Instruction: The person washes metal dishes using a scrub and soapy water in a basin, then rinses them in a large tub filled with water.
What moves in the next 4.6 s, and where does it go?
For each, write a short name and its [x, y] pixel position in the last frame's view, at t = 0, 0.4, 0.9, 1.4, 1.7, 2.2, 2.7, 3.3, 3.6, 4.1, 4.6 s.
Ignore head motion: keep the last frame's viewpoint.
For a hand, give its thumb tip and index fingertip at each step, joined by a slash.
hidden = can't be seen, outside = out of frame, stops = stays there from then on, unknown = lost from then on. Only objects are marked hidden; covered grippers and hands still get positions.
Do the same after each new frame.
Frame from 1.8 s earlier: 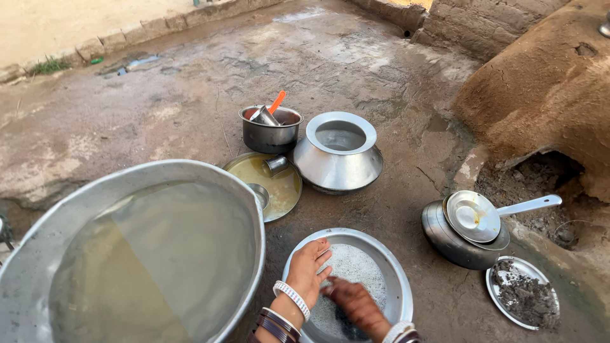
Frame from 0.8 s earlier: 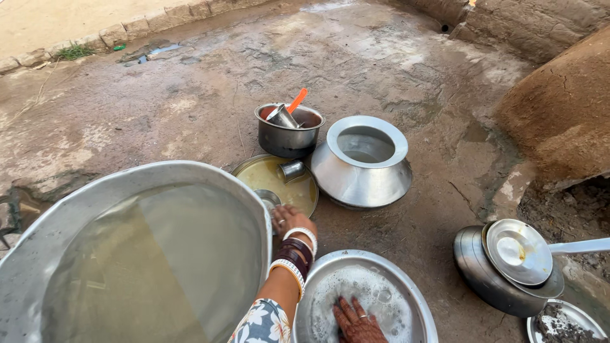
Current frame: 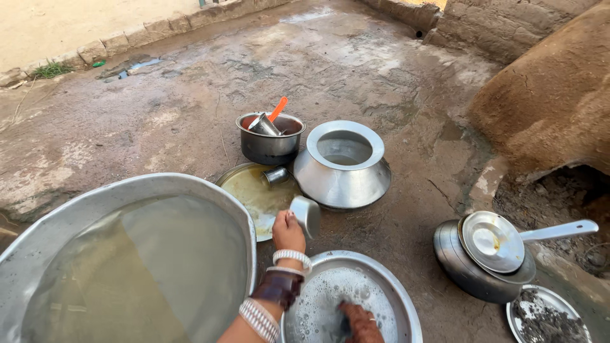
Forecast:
dark scrub pad: [345, 322] [363, 317] [350, 311] [352, 315] [353, 318] [366, 315] [339, 299] [346, 285] [350, 279] [339, 285] [326, 293]
small steel bowl: [305, 217] [323, 292] [336, 321] [338, 337] outside [340, 329] [329, 314] [334, 321] [340, 299] [335, 322] [350, 304]
left hand: [289, 214]/[292, 216] [304, 272]/[310, 277] [328, 290]/[335, 297] [327, 280]/[323, 286] [326, 297]/[330, 285] [320, 303]/[333, 311] [327, 296]/[329, 285] [333, 285]/[352, 284] [326, 280]/[343, 265] [334, 282]/[351, 278] [333, 266]/[337, 269]
right hand: [343, 333]/[342, 310] [358, 318]/[370, 286] [346, 315]/[348, 293] [327, 322]/[332, 297] [346, 304]/[356, 292] [370, 296]/[367, 288] [339, 312]/[331, 290] [356, 326]/[341, 321] [348, 321]/[340, 303] [358, 316]/[344, 314] [339, 312]/[336, 273]

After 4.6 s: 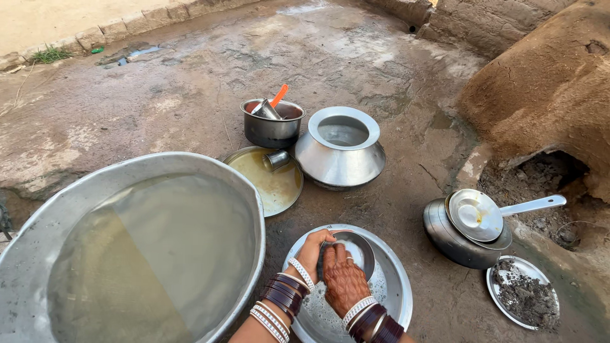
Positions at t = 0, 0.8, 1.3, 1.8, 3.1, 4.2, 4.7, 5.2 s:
dark scrub pad: [326, 257] [364, 240] [357, 273] [348, 310] [348, 310] hidden hidden hidden
small steel bowl: [349, 256] [346, 253] [353, 245] [343, 247] [318, 226] [282, 180] [288, 182] [260, 187]
left hand: [332, 235]/[336, 238] [315, 233]/[330, 253] [364, 222]/[346, 222] [298, 213]/[323, 228] [292, 209]/[304, 211] [188, 225]/[192, 225] [253, 163]/[255, 161] [250, 179]/[260, 174]
right hand: [338, 275]/[334, 241] [363, 245]/[367, 247] [334, 266]/[349, 237] [382, 239]/[347, 257] [329, 262]/[306, 248] [286, 177]/[285, 174] [312, 167]/[303, 172] [257, 176]/[252, 167]

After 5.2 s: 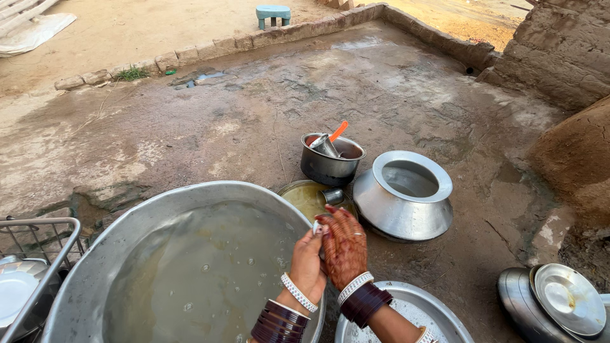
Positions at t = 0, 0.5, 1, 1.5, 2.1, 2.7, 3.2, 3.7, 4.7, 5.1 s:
small steel bowl: [320, 232] [238, 268] [244, 267] stops
large narrow-necked aluminium pot: [404, 196] [404, 196] [403, 198] [416, 210] [466, 220] [462, 210] stops
dirty rimmed steel plate: [312, 207] [312, 207] [312, 207] [312, 207] [312, 207] [318, 216] [341, 234] [345, 239] [350, 246] [343, 254]
blackened steel pot with utensils: [331, 159] [331, 159] [331, 159] [331, 159] [331, 159] [331, 159] [331, 159] [337, 159] [339, 141] [380, 218]
left hand: [321, 230]/[332, 225] [263, 239]/[263, 234] [386, 220]/[383, 211] [374, 238]/[367, 233] [360, 239]/[355, 226] [344, 256]/[348, 237] [335, 258]/[336, 246] [342, 249]/[345, 236] [338, 253]/[343, 244] [338, 252]/[344, 243]
right hand: [331, 228]/[324, 217] [334, 237]/[326, 229] [405, 220]/[407, 197] [401, 233]/[411, 223] [447, 229]/[458, 209] [337, 267]/[332, 250] [353, 271]/[372, 272] [343, 194]/[356, 180] [352, 169]/[351, 170] [416, 229]/[414, 236]

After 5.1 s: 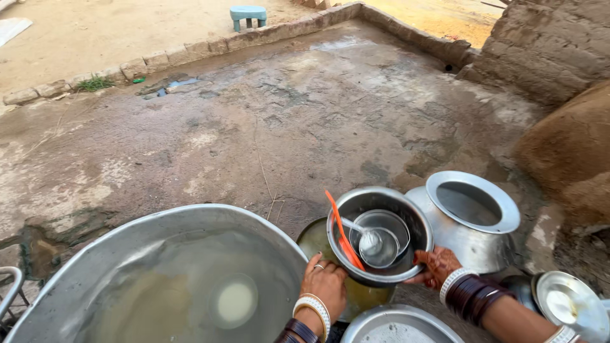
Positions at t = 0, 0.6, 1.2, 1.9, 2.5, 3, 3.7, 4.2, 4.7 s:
dirty rimmed steel plate: [341, 276] [330, 267] stops
blackened steel pot with utensils: [378, 236] [362, 260] stops
steel tumbler: [376, 244] [376, 244] [383, 287] [411, 290] outside outside outside outside outside
left hand: [342, 288]/[346, 276] [334, 272]/[331, 268] [279, 244]/[297, 247] [356, 259]/[337, 239] outside/[385, 327] outside outside outside outside
right hand: [419, 250]/[417, 257] [391, 285]/[385, 290] [355, 291]/[355, 274] [380, 257]/[378, 254] outside outside outside outside outside

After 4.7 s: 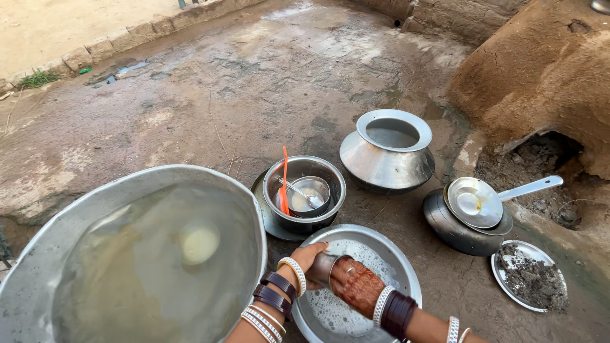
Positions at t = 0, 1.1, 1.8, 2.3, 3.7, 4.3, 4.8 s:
steel tumbler: [325, 269] [324, 275] [337, 256] [331, 270] [337, 263] [348, 271] [330, 290]
left hand: [323, 241]/[327, 252] [324, 250]/[328, 260] [320, 229]/[324, 239] [328, 242]/[331, 249] [319, 238]/[324, 241] [337, 248]/[350, 256] [336, 260]/[318, 276]
right hand: [342, 290]/[334, 276] [328, 302]/[327, 284] [350, 251]/[341, 236] [357, 279]/[354, 278] [355, 260]/[343, 266] [359, 241]/[351, 253] [347, 264]/[343, 261]

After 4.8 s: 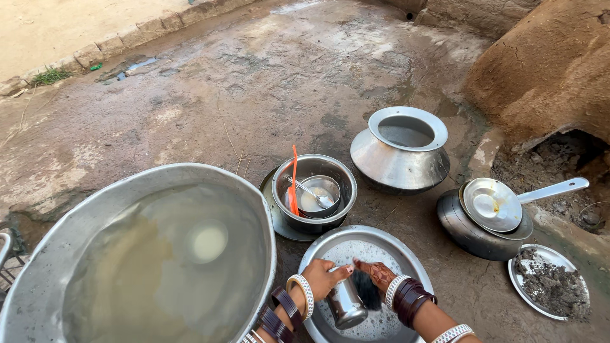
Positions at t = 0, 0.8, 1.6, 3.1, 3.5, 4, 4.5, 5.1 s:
dark scrub pad: [367, 289] [347, 268] hidden [372, 325] [372, 325] [380, 308] [376, 313] [370, 320]
steel tumbler: [345, 300] [339, 268] [356, 290] [380, 274] [353, 260] [357, 288] [348, 277] [351, 276]
left hand: [351, 269]/[332, 285] [337, 247]/[339, 258] [369, 247]/[352, 268] [386, 296]/[363, 245] [345, 287]/[343, 240] [349, 305]/[349, 270] [344, 246]/[340, 258] [340, 249]/[333, 252]
right hand: [359, 269]/[356, 266] [347, 297]/[343, 266] [342, 319]/[367, 254] [380, 264]/[371, 255] [354, 288]/[356, 274] [380, 278]/[374, 279] [356, 302]/[351, 286] [350, 293]/[346, 285]

